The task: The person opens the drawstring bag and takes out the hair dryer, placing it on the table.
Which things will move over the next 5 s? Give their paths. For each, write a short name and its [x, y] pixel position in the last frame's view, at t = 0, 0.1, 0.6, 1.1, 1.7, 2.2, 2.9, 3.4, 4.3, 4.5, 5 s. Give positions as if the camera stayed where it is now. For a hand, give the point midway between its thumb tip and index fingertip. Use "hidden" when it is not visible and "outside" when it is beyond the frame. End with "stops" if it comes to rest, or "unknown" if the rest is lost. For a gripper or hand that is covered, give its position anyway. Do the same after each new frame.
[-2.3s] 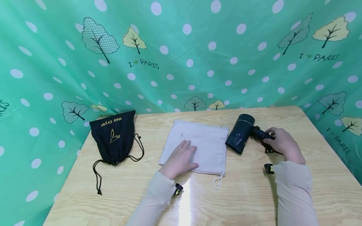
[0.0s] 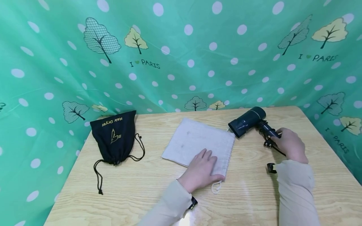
light grey drawstring bag: [201, 146] [200, 147] [200, 146] [200, 145] [205, 142] [205, 140] [216, 142] [216, 142] [220, 141] stops
dark green hair dryer: [259, 124] [259, 124] [258, 124] [258, 124] [261, 123] [261, 123] [265, 122] stops
left hand: [219, 169] [219, 170] [220, 171] [217, 169] [213, 169] [207, 169] [208, 166] [209, 166] [209, 165] [210, 166] [202, 159]

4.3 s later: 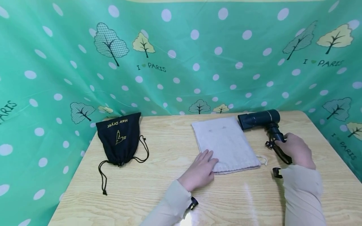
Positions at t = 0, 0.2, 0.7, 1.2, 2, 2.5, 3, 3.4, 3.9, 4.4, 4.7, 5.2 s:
left hand: [213, 168] [214, 169] [207, 161] [191, 153] [163, 148] [151, 144] [138, 139] [129, 136] [122, 139] stops
right hand: [283, 142] [280, 138] [255, 132] [236, 135] [213, 134] [187, 137] [164, 141] [153, 147] [141, 153] [131, 154] [125, 152] [126, 154]

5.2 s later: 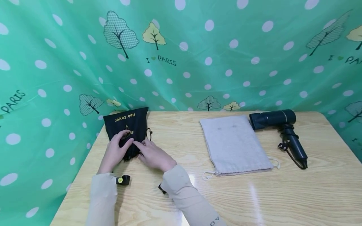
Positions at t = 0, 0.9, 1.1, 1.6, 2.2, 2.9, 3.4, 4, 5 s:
black drawstring bag with gold print: [127, 132] [129, 132] [130, 134] [134, 135] [133, 135] [135, 136] [141, 136] [145, 136] [150, 136]
right hand: [132, 149] [135, 151] [136, 152] [139, 150] [132, 146] [134, 149] [140, 149] [144, 149] [146, 152]

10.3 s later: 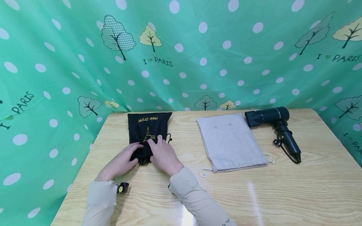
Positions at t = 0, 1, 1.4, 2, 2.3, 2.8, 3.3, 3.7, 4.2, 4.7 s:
right hand: [146, 150] [148, 149] [149, 148] [149, 149] [150, 148] [152, 146] [150, 149] [152, 147] [151, 148] [154, 147]

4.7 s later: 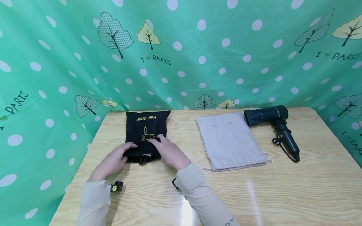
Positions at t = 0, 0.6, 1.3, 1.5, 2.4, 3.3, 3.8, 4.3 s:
left hand: [128, 152] [127, 152] [132, 154] [136, 153] [137, 150] [137, 154] [138, 154] [132, 148]
right hand: [153, 146] [153, 146] [153, 147] [150, 146] [144, 144] [147, 144] stops

